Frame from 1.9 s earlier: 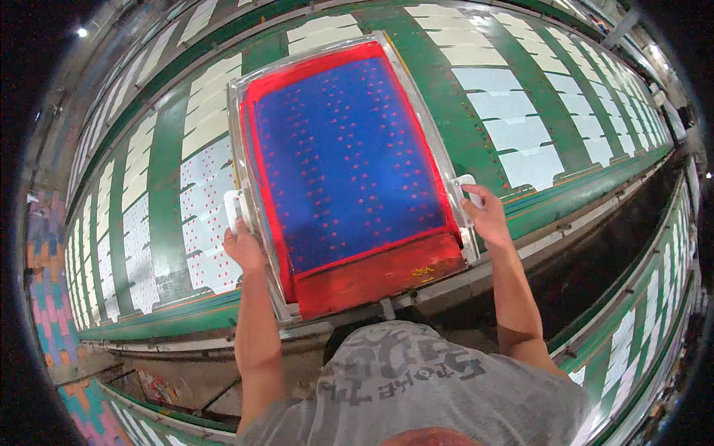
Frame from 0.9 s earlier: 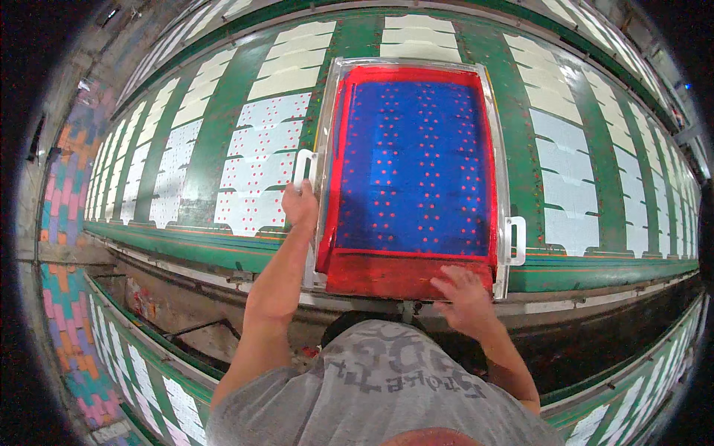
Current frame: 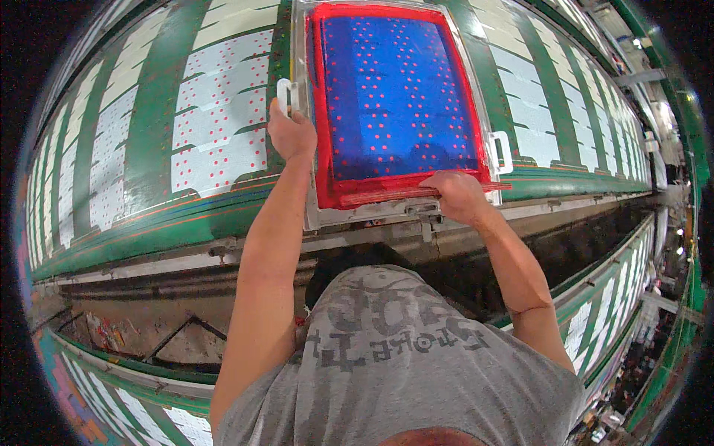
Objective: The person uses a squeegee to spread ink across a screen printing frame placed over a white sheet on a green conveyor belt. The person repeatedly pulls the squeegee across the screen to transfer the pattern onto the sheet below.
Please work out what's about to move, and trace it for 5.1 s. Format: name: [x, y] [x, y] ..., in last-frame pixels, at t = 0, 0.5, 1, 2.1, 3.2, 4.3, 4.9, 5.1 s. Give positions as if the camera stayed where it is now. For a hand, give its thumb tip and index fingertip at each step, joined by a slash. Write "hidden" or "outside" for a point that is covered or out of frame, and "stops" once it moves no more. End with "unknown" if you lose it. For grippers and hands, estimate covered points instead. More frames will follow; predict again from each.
screen printing frame with blue mesh: [395, 100] [392, 96] [387, 99] [390, 102] [393, 100] [404, 96] [466, 92] [498, 96]
red ink-stained wooden squeegee: [418, 190] [415, 153] [391, 35] [395, 43] [422, 197] [411, 204] [473, 185] [506, 184]
left hand: [296, 113]/[274, 101] [291, 118]/[269, 104] [285, 127]/[264, 112] [285, 125]/[266, 110] [280, 113]/[260, 103] [265, 118]/[248, 128] [329, 89]/[320, 94] [390, 90]/[380, 92]
right hand: [443, 193]/[425, 183] [426, 156]/[413, 143] [394, 38]/[385, 31] [402, 45]/[392, 41] [410, 219]/[415, 190] [491, 158]/[492, 143] [534, 147]/[535, 135] [551, 153]/[550, 143]

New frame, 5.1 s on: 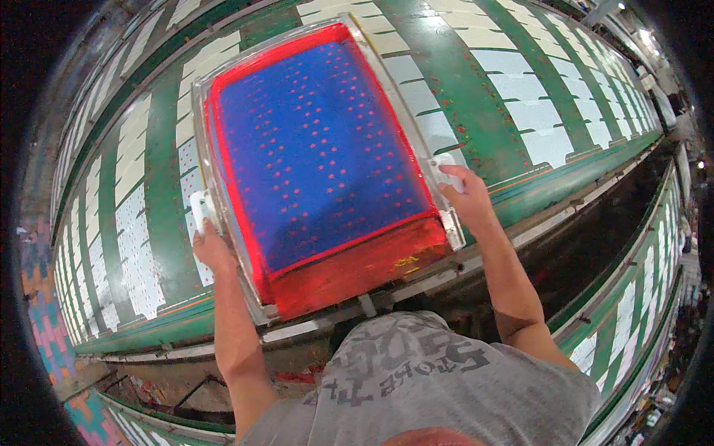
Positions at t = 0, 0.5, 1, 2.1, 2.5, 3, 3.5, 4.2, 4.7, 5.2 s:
screen printing frame with blue mesh: [316, 156] [381, 139] [390, 138] [394, 148] [391, 149] [393, 150] [390, 150] [382, 147] [379, 142] [385, 149]
red ink-stained wooden squeegee: [361, 266] [427, 251] [434, 246] [439, 237] [433, 220] [427, 246] [424, 212] [362, 67] [350, 48] [364, 72]
left hand: [204, 220]/[207, 219] [266, 200]/[273, 206] [276, 195]/[275, 200] [290, 167]/[278, 162] [290, 162]/[283, 151] [292, 159]/[282, 148] [287, 167]/[282, 158] [285, 181]/[282, 171] stops
right hand: [441, 187]/[441, 169] [502, 179]/[499, 167] [509, 178]/[506, 166] [473, 247]/[456, 233] [444, 222]/[429, 216] [440, 250]/[423, 240] [429, 216]/[413, 204] [362, 70]/[352, 66] [353, 47]/[341, 43] [368, 72]/[360, 70]

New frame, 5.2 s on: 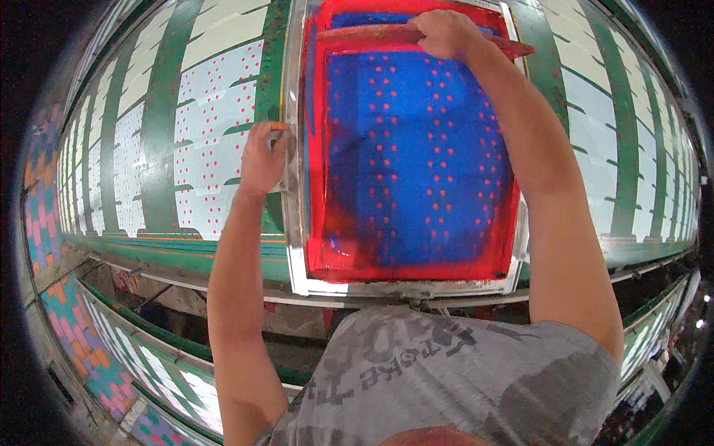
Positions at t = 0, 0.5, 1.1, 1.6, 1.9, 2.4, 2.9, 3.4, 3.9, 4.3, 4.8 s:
screen printing frame with blue mesh: [411, 139] [413, 141] [419, 138] [407, 123] [429, 144] [438, 143] [533, 148] [592, 169] [594, 170] [570, 160] [585, 168]
red ink-stained wooden squeegee: [422, 38] [430, 177] [423, 273] [395, 241] [417, 266] [421, 273] [510, 264] [571, 266] [572, 265] [573, 265] [579, 253]
left hand: [282, 138]/[281, 126] [287, 123]/[273, 105] [280, 145]/[270, 145] [264, 148]/[253, 154] [264, 151]/[253, 159] [262, 154]/[252, 159] [352, 131]/[339, 130] [494, 158]/[487, 160] [500, 163]/[487, 163] [500, 164]/[487, 166] [512, 164]/[498, 146]
right hand: [426, 41]/[417, 34] [434, 181]/[422, 173] [411, 285]/[409, 264] [484, 266]/[503, 248] [523, 231]/[535, 208] [533, 236]/[538, 216] [592, 226]/[597, 210] [619, 232]/[621, 222] [620, 234]/[621, 223] [592, 272]/[600, 257] [589, 266]/[586, 253]

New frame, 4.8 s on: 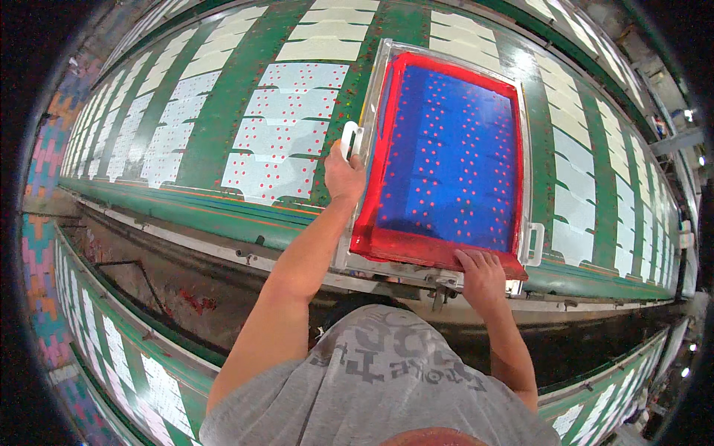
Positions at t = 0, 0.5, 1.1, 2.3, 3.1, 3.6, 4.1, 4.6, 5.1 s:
screen printing frame with blue mesh: [451, 162] [451, 171] [445, 169] [443, 167] [448, 175] [446, 166] [459, 172] [457, 170] [504, 171]
red ink-stained wooden squeegee: [448, 254] [446, 264] [462, 157] [462, 94] [451, 240] [446, 270] [435, 268] [437, 273] [483, 267]
left hand: [355, 157]/[340, 141] [357, 154]/[343, 139] [347, 161]/[334, 144] [341, 166]/[328, 149] [352, 152]/[337, 138] [339, 145]/[325, 142] [326, 146]/[311, 148] [326, 149]/[315, 151] [368, 137]/[360, 142]
right hand: [469, 273]/[459, 253] [459, 274]/[450, 256] [464, 161]/[457, 150] [471, 97]/[464, 93] [459, 245]/[450, 235] [428, 287]/[438, 261] [525, 249]/[537, 234] [525, 246]/[527, 233] [563, 241]/[566, 228]

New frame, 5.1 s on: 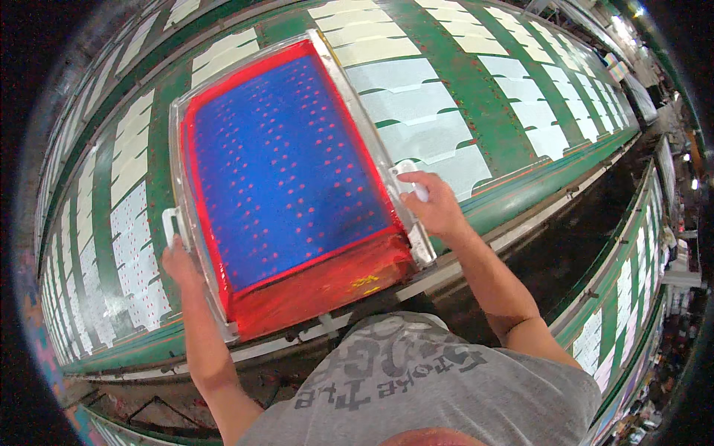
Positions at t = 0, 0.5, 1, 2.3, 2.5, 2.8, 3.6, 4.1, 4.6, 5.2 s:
screen printing frame with blue mesh: [283, 176] [400, 137] [427, 133] [411, 142] [417, 150] [413, 149] [404, 135] [401, 133] [410, 144] [414, 147]
red ink-stained wooden squeegee: [324, 285] [426, 248] [441, 242] [457, 217] [460, 229] [448, 210] [364, 62] [361, 56] [386, 102] [440, 195]
left hand: [176, 236]/[179, 239] [271, 193]/[272, 194] [299, 186]/[298, 189] [322, 182]/[300, 176] [320, 181]/[302, 177] [320, 186]/[299, 180] [318, 200]/[297, 192] [318, 202]/[297, 195] [315, 195]/[296, 188] [317, 182]/[295, 176]
right hand: [404, 196]/[402, 176] [493, 166]/[490, 157] [511, 168]/[507, 160] [477, 219]/[462, 212] [479, 231]/[464, 221] [467, 206]/[451, 194] [377, 59]/[366, 54] [375, 52]/[369, 48] [404, 94]/[395, 93] [460, 198]/[449, 195]

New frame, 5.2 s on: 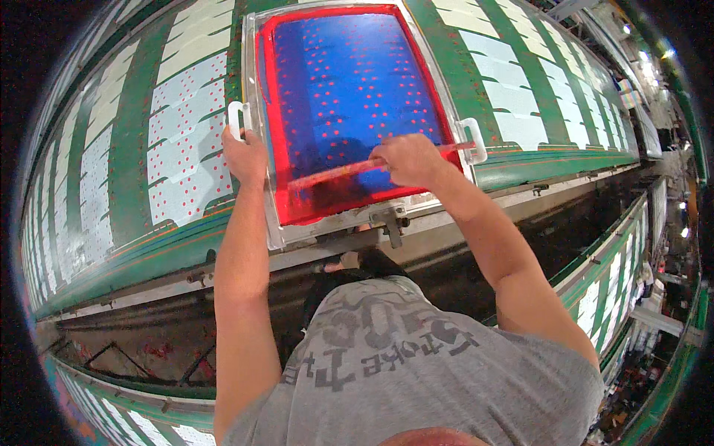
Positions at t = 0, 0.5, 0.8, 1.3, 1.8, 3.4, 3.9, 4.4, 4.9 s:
screen printing frame with blue mesh: [353, 106] [349, 106] [337, 108] [355, 106] [365, 93] [497, 103] stops
red ink-stained wooden squeegee: [382, 163] [390, 203] [358, 213] [384, 208] [389, 202] [526, 178] [528, 171] stops
left hand: [248, 132]/[230, 125] [237, 133]/[223, 133] [226, 136]/[213, 145] [224, 140]/[216, 148] [221, 138]/[216, 145] [423, 102]/[413, 107] [460, 154]/[455, 146] [472, 246]/[451, 238] [462, 230]/[446, 237]
right hand: [390, 163]/[379, 159] [381, 226]/[377, 197] [414, 208]/[411, 182] [461, 150]/[461, 136] [480, 141]/[477, 126] [557, 150]/[553, 142] [554, 228]/[552, 227] [544, 277]/[543, 276] [541, 275]/[543, 273]

